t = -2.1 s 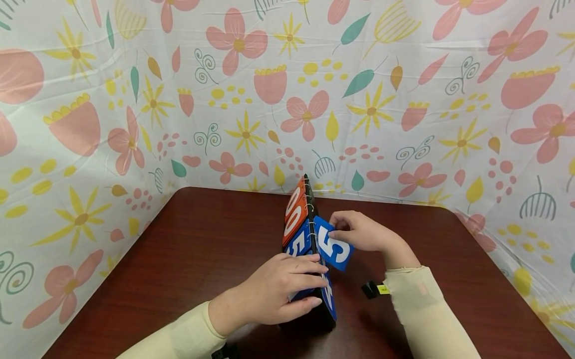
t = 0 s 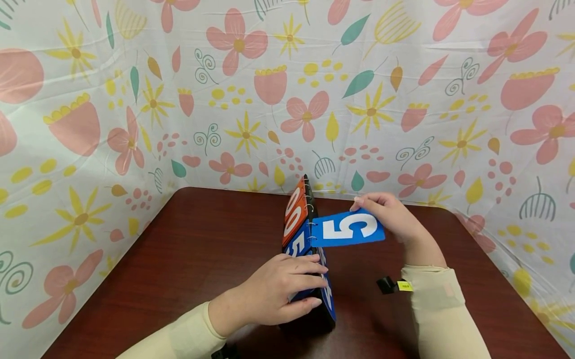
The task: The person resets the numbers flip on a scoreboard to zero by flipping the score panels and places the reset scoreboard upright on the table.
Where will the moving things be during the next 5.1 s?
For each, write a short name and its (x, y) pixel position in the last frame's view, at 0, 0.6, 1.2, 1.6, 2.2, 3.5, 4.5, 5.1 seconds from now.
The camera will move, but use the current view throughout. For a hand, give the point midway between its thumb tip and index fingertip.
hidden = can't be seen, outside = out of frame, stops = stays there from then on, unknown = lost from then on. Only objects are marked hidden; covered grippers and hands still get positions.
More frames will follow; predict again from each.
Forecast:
blue score card with 5 and 4: (348, 228) (322, 210) (283, 217) (297, 244) stops
right hand: (362, 206) (348, 196) (328, 224) (326, 226) (322, 239) (315, 246) unknown

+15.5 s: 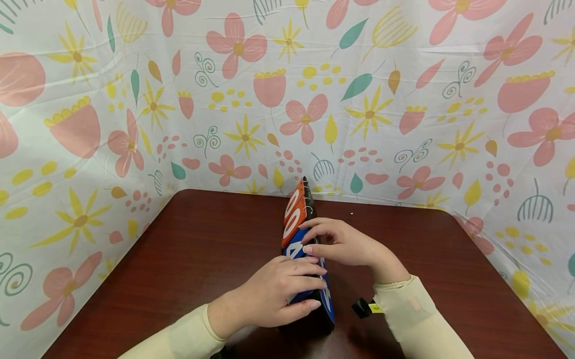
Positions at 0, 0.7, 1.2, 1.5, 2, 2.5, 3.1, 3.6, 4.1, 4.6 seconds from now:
right hand: (314, 248) (314, 248) (314, 247) (314, 247) (314, 247) (314, 247) (312, 248) (314, 247) (319, 238) (325, 238)

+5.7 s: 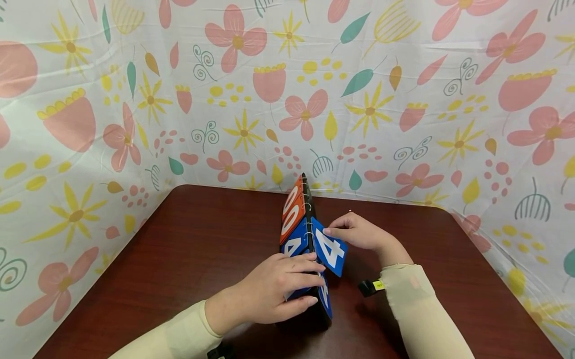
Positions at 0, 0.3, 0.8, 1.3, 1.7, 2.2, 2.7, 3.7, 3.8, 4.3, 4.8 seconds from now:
blue score card with 4 and 3: (330, 247) (338, 244) (344, 229) (344, 229) (343, 220) (337, 217) (310, 209) (290, 245) stops
right hand: (335, 236) (344, 230) (360, 207) (355, 204) (356, 195) (348, 202) (332, 201) (304, 236) (307, 232) (324, 237) (336, 241)

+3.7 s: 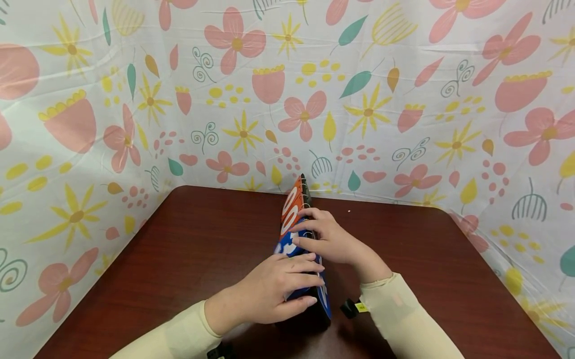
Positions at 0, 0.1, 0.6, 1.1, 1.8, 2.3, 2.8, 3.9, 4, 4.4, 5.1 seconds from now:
blue score card with 3 and 2: hidden hidden hidden (331, 251) (330, 251) (343, 237) (329, 206) (293, 244) stops
right hand: (303, 236) (306, 233) (323, 237) (335, 241) (333, 240) (349, 221) (354, 194) (324, 223) (328, 224) (324, 238) (334, 241)

